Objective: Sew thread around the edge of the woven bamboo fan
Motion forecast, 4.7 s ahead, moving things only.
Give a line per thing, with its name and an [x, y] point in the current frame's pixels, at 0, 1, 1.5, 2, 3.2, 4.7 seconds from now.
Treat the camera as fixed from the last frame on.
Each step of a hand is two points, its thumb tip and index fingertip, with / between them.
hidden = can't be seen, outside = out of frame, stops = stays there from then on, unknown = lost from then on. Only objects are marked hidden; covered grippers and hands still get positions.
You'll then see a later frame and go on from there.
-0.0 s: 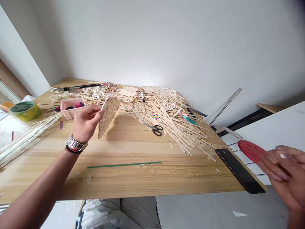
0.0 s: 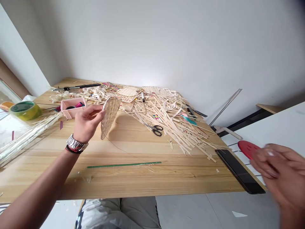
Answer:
woven bamboo fan: [110, 115] [113, 96] [127, 84] [125, 88] [132, 95] [140, 119]
needle with brown thread: hidden [127, 149] [127, 138] [131, 138] [132, 141] [125, 163]

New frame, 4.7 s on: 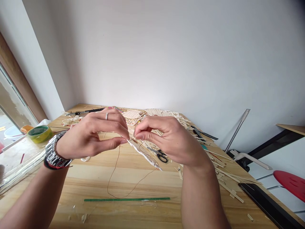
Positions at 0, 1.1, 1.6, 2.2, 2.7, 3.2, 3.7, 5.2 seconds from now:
woven bamboo fan: [137, 148] [136, 138] [130, 125] [137, 139] [136, 133] [136, 133] [133, 130] [125, 123]
needle with brown thread: [122, 197] [127, 185] [119, 167] [124, 181] [129, 170] [140, 176] [115, 182] hidden
left hand: [124, 142]/[134, 145] [126, 134]/[131, 134] [125, 124]/[124, 125] [128, 135]/[133, 134] [127, 132]/[129, 132] [127, 130]/[128, 131] [129, 129]/[128, 129] [119, 119]/[119, 122]
right hand: [134, 135]/[134, 138] [138, 127]/[131, 122] [134, 127]/[127, 120] [135, 131]/[133, 136] [149, 118]/[149, 121] [176, 121]/[167, 123] [134, 129]/[128, 128] unknown

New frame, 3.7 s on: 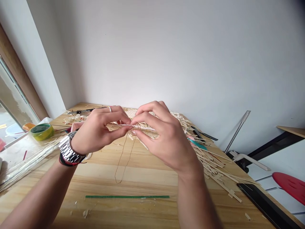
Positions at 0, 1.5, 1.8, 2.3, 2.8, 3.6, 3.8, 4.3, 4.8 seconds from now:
woven bamboo fan: [136, 128] [128, 122] [125, 120] [125, 119] [135, 124] [130, 122] stops
needle with brown thread: [119, 178] hidden hidden hidden [109, 185] [116, 161] [124, 170] [133, 173] [132, 168]
left hand: [132, 127]/[131, 128] [122, 118]/[122, 121] [120, 114]/[120, 116] [118, 113]/[119, 114] [128, 119]/[128, 120] [129, 115]/[130, 113] [129, 115]/[131, 115] [128, 115]/[130, 116] [130, 118]/[133, 119]

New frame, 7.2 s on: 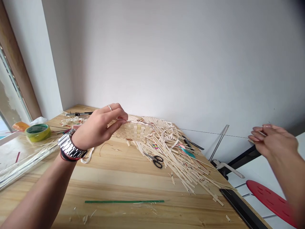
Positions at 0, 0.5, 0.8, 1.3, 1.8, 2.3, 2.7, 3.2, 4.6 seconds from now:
woven bamboo fan: [132, 130] [136, 138] [142, 145] [136, 131] [139, 123] [139, 126] [139, 127] [138, 125] [138, 124]
needle with brown thread: [200, 132] [191, 142] [148, 171] [123, 174] [129, 167] [133, 165] [133, 165] [130, 169] [131, 170]
left hand: [123, 121]/[127, 123] [128, 125]/[132, 129] [132, 128]/[137, 136] [140, 123]/[138, 125] [136, 120]/[137, 118] [136, 121]/[138, 120] [135, 121]/[137, 121] stops
right hand: [252, 125]/[265, 128] [227, 119]/[232, 120] [170, 138]/[170, 141] [145, 129]/[143, 132] [146, 118]/[143, 120] [143, 125]/[140, 123] [143, 126]/[141, 125] [142, 128]/[140, 126] [140, 127]/[141, 131]

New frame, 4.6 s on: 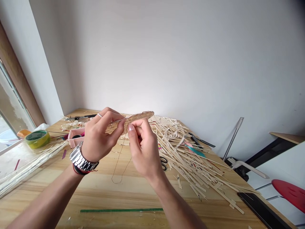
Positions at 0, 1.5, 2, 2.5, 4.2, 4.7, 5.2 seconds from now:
woven bamboo fan: [126, 124] [142, 148] [121, 168] [98, 174] [115, 182] [114, 181] [108, 185]
needle with brown thread: [118, 178] [134, 155] [149, 135] [164, 144] [135, 192] stops
left hand: [124, 122]/[125, 123] [134, 140]/[138, 142] [121, 148]/[124, 157] [97, 148]/[92, 161] [112, 158]/[114, 170] [112, 159]/[112, 170] [106, 161]/[106, 172]
right hand: [129, 128]/[130, 132] [167, 109]/[166, 115] [188, 122]/[188, 124] [224, 138]/[223, 140] unknown

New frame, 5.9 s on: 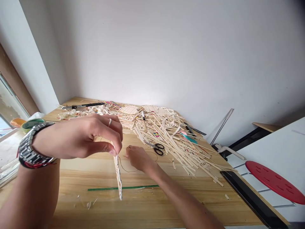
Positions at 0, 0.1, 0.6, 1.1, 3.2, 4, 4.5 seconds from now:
woven bamboo fan: [117, 169] [117, 169] [129, 170] [133, 165] [90, 174] [116, 121] [129, 111]
needle with brown thread: [127, 170] [128, 172] [136, 171] [140, 169] [134, 169] [144, 154] [147, 157]
left hand: [116, 147]/[121, 162] [115, 147]/[121, 164] [124, 149]/[132, 163] [129, 147]/[133, 158] [66, 187]/[66, 191] [108, 142]/[104, 134] [118, 128]/[115, 122]
right hand: [131, 156]/[129, 160] [133, 155]/[131, 157] [140, 145]/[140, 148] [142, 143]/[144, 143] [142, 146]/[138, 137] [147, 141]/[146, 140] [148, 136]/[147, 135]

